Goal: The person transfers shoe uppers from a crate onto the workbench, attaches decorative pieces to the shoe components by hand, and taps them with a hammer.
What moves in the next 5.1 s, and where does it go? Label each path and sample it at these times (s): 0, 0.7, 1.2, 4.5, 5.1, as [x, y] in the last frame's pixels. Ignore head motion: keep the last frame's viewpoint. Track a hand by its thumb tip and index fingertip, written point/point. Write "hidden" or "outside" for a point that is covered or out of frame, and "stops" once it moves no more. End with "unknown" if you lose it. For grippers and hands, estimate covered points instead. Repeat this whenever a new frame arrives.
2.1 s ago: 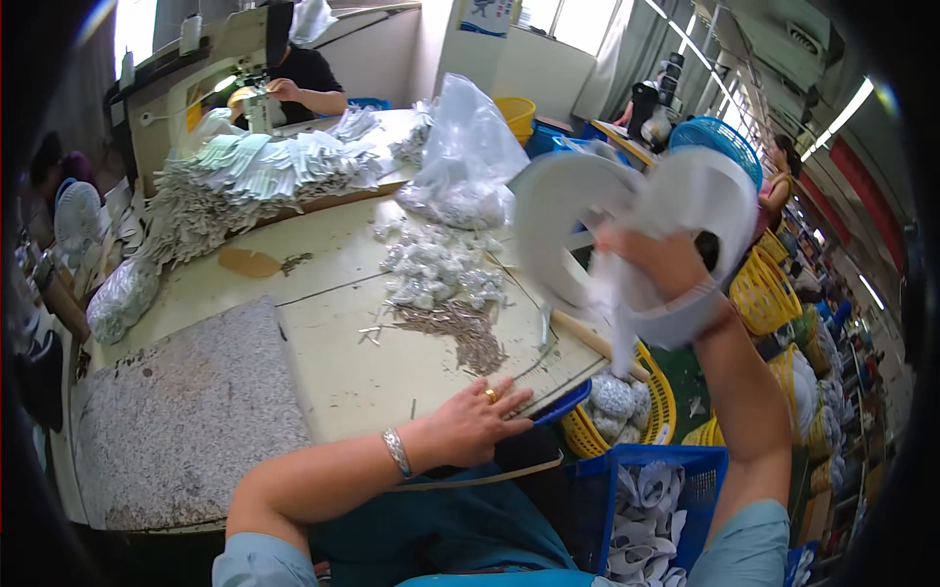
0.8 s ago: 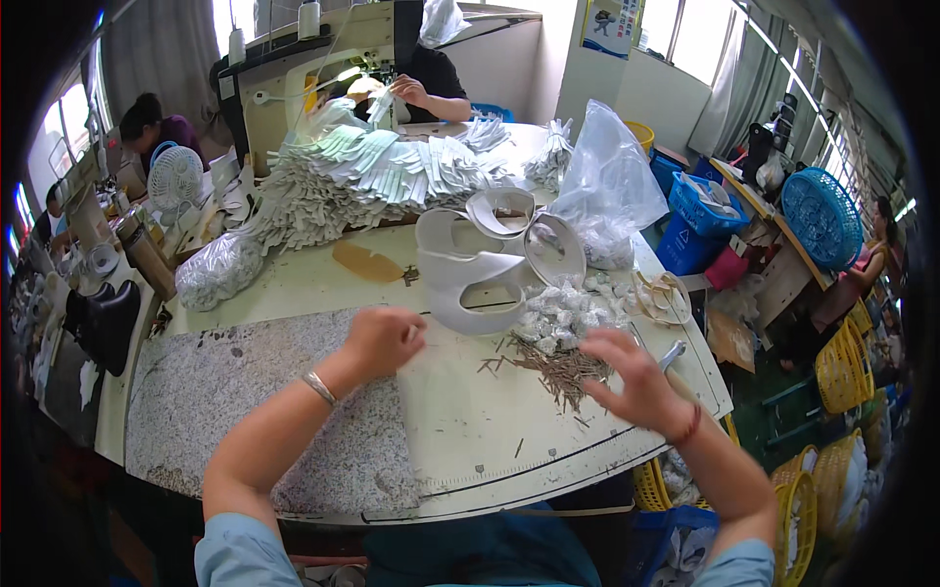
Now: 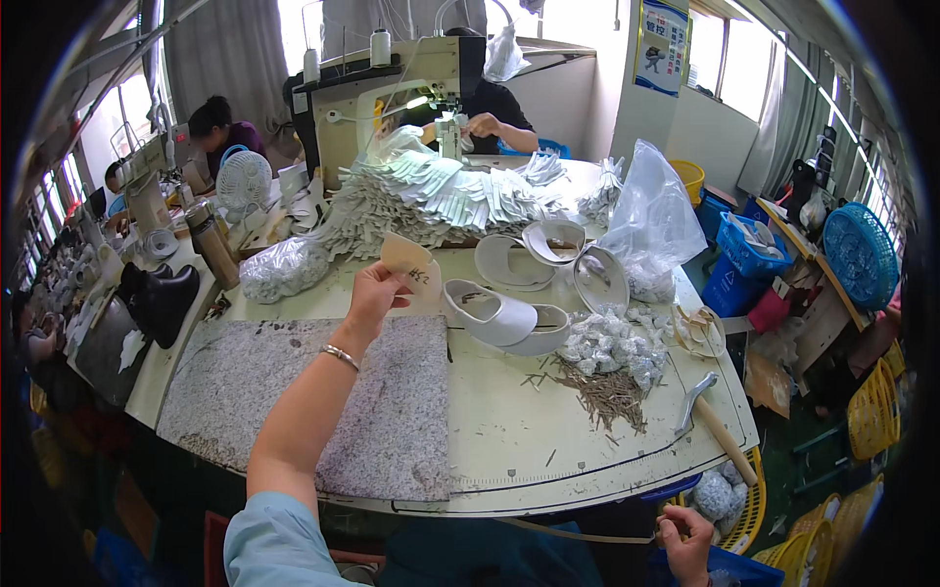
tan paper size label: [410, 270] [631, 522] [626, 539] [543, 562] [658, 477]
left hand: [403, 272]/[408, 270] [617, 511]/[631, 498] [616, 533]/[635, 516] [539, 575]/[543, 569] [598, 567]/[623, 549]
right hand: [666, 521]/[669, 508] [609, 550]/[606, 530] [612, 558]/[595, 553] outside [671, 491]/[678, 482]

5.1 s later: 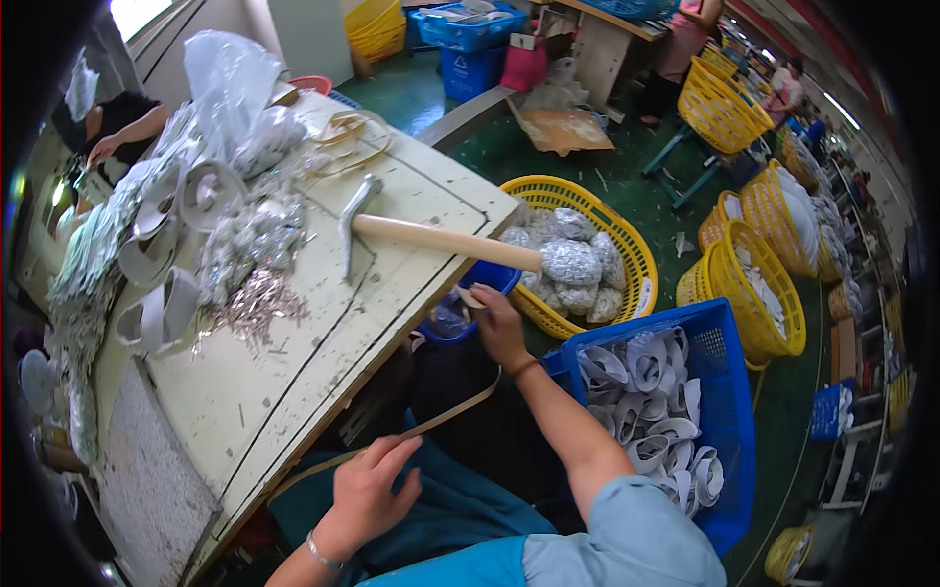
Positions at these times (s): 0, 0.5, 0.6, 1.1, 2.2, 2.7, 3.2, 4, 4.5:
tan paper size label: [468, 298] [431, 301] stops
second bunch of white shoe uppers: hidden hidden hidden [634, 368] [606, 397] [634, 406] [683, 407] [759, 345] [359, 78]
left hand: [415, 475]/[420, 443] [350, 425]/[369, 400] [355, 402]/[374, 362] [363, 374]/[379, 313] [360, 392]/[364, 325] [389, 378]/[397, 325] [392, 385]/[407, 347] [378, 417]/[391, 385] [392, 402]/[399, 374]
right hand: [480, 310]/[478, 296] [583, 388]/[587, 376] [605, 389]/[615, 377] [599, 385]/[636, 369] [590, 397]/[602, 394] [610, 420]/[623, 417] [695, 417]/[712, 404] [775, 365]/[787, 342] [476, 84]/[465, 21]

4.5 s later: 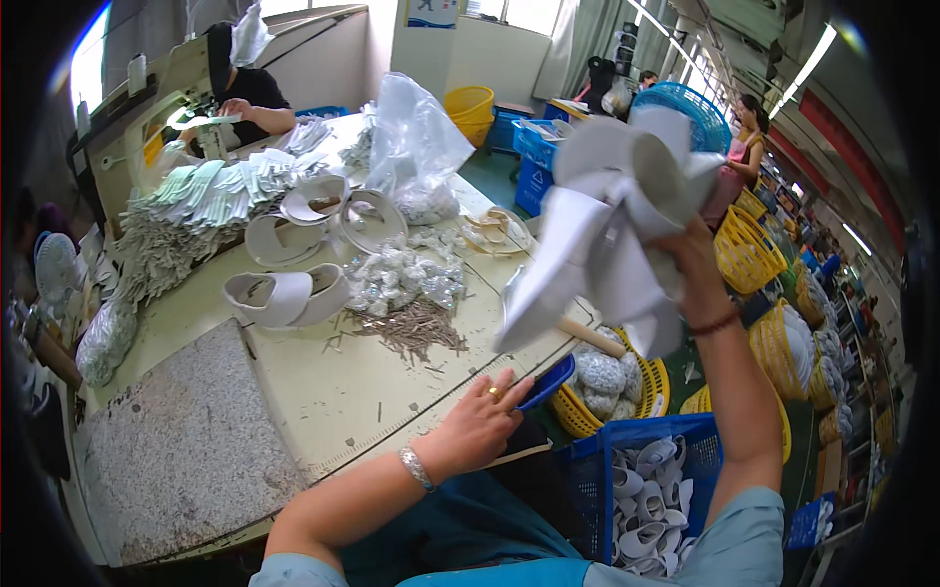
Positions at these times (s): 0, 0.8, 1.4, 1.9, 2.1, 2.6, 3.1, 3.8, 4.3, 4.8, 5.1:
second bunch of white shoe uppers: [614, 227] [323, 209] [333, 202] stops
third bunch of white shoe uppers: hidden hidden hidden [607, 562] [602, 565] [604, 566] [605, 559] [615, 555] [652, 534] [708, 514] [735, 480]
left hand: [503, 435]/[513, 415] [509, 422]/[519, 410] [489, 430]/[511, 408] [452, 416]/[478, 401] [444, 413]/[471, 397] unknown
right hand: [653, 250]/[653, 211] [371, 222]/[383, 180] [681, 462]/[684, 459] [583, 541]/[608, 548] [574, 550]/[603, 551] [582, 534]/[595, 547] [571, 535]/[593, 544] [582, 542]/[586, 547] [660, 533]/[659, 538] [724, 511]/[722, 513] [755, 476]/[751, 480]

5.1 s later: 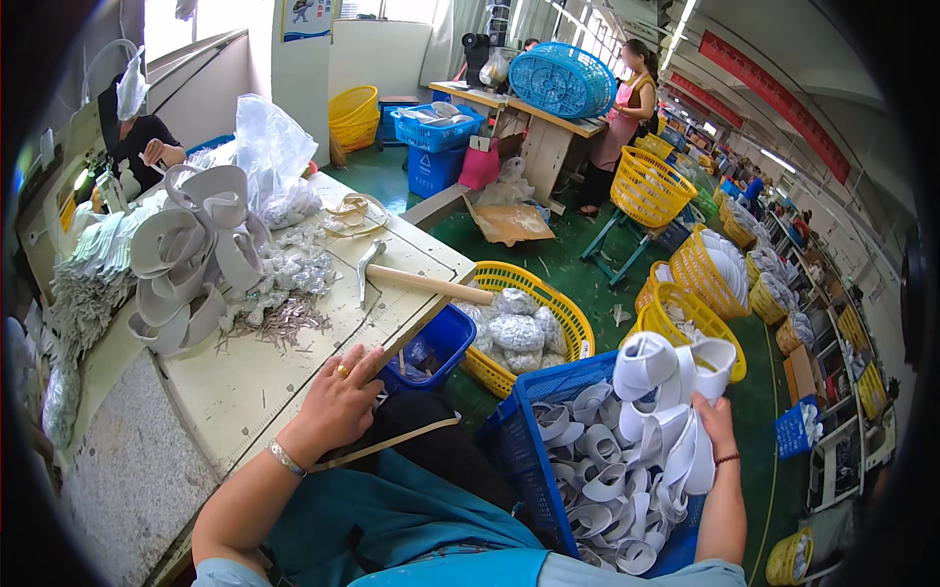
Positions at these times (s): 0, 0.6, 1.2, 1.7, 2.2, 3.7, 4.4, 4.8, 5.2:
third bunch of white shoe uppers: [671, 404] [338, 209] [143, 288] [151, 309] [169, 363] [176, 347] [197, 338] [215, 345] [193, 351]
white shoe upper: hidden hidden [239, 463] [325, 475] [357, 503] [247, 307] stops
long beige strap: [389, 442] [389, 442] [389, 442] hidden hidden hidden [346, 450] [348, 471] [379, 439]
left hand: [367, 411]/[378, 386] [299, 445]/[303, 402] [159, 403]/[163, 391] [292, 533]/[286, 502] [348, 560]/[331, 526] [131, 361]/[110, 322] [144, 339]/[125, 293] [146, 362]/[123, 316] [205, 434]/[183, 385]
right hand: [693, 394]/[692, 399] [376, 161]/[382, 159] [127, 277]/[139, 245] [108, 291]/[109, 238] [144, 314]/[127, 273] [323, 363]/[305, 358] [373, 455]/[359, 433] [374, 472]/[370, 463] [372, 478]/[369, 473]

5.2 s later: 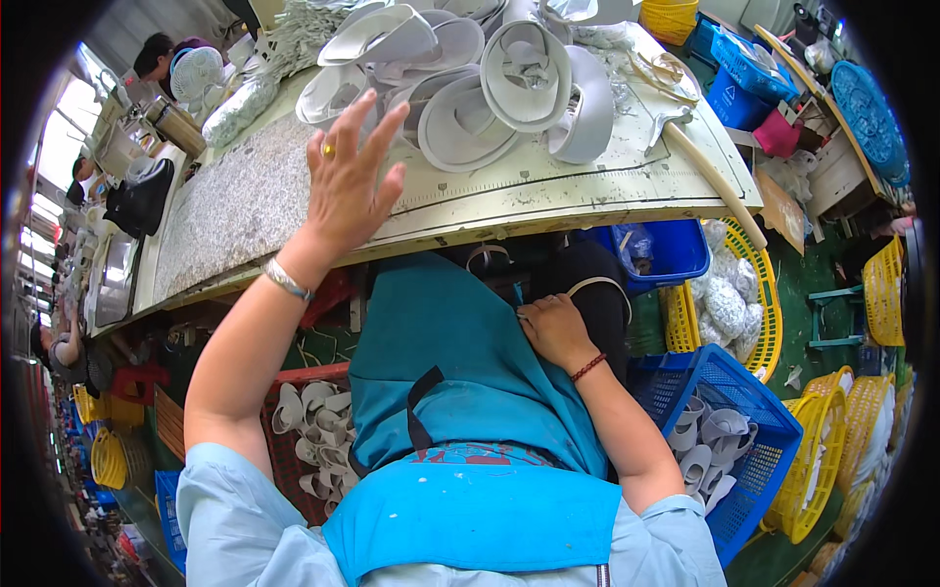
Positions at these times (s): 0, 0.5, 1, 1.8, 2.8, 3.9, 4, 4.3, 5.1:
long beige strap: [566, 291] [549, 285] [572, 295] [559, 297] [528, 296] [608, 287] stops
left hand: [395, 167]/[402, 105] [375, 193]/[376, 135] [361, 201]/[368, 147] [370, 198]/[373, 145] [384, 207]/[383, 154] [376, 215]/[372, 180] [370, 229]/[366, 189] [388, 229]/[382, 193] [388, 224]/[383, 190]
right hand: [524, 322]/[524, 315] [509, 316]/[510, 315] [527, 314]/[528, 306] [538, 306]/[538, 300] [517, 299]/[517, 295] [485, 205]/[483, 185] [426, 184]/[422, 166] [268, 171]/[259, 156] [245, 158]/[235, 152]

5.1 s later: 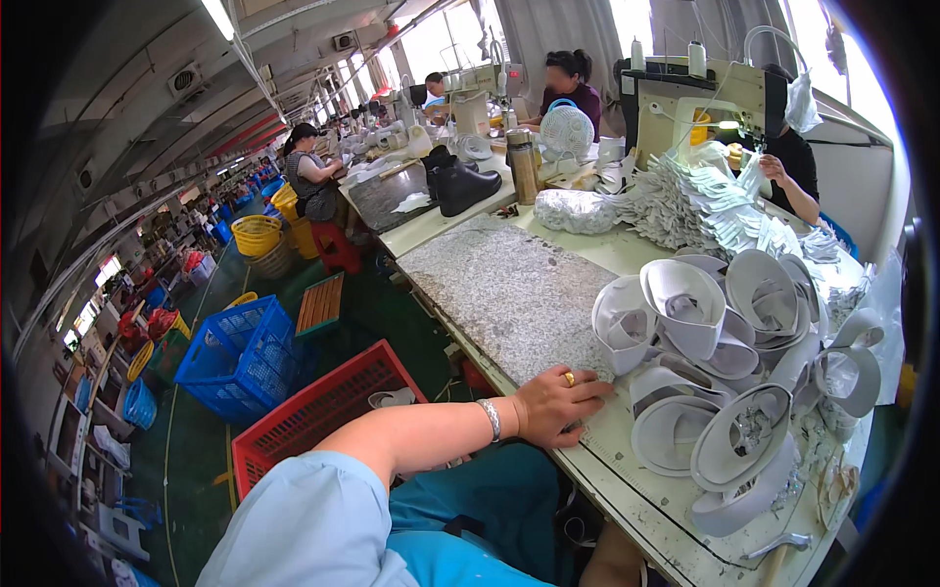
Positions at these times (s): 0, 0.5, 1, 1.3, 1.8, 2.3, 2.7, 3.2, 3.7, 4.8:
third bunch of white shoe uppers: [683, 374] [683, 374] [683, 374] [683, 374] [683, 374] [683, 374] [683, 374] [683, 374] [708, 352] [691, 366]
white shoe upper: [742, 437] [742, 437] [742, 437] [742, 437] [742, 437] [742, 437] [742, 437] [742, 437] [780, 399] [776, 375]
white shoe upper: hidden hidden hidden [633, 542] [635, 567] [684, 572] [753, 368] [749, 355] stops
long beige strap: outside outside outside [625, 577] [609, 549] [559, 554] [499, 523] [524, 535] [554, 541] [515, 584]
left hand: [575, 428]/[597, 406] [558, 404]/[583, 384] [575, 425]/[599, 412] [558, 552]/[578, 541] [597, 553]/[609, 547] [532, 517]/[545, 519] [439, 482]/[445, 471] [556, 490]/[600, 484] [700, 420]/[725, 424] [495, 532]/[494, 533]
right hand: [549, 266]/[547, 250] [688, 509]/[691, 497] [670, 540]/[673, 535] [657, 560]/[662, 556] outside outside [682, 433]/[713, 389] [597, 579]/[604, 569] [584, 566]/[596, 558] outside

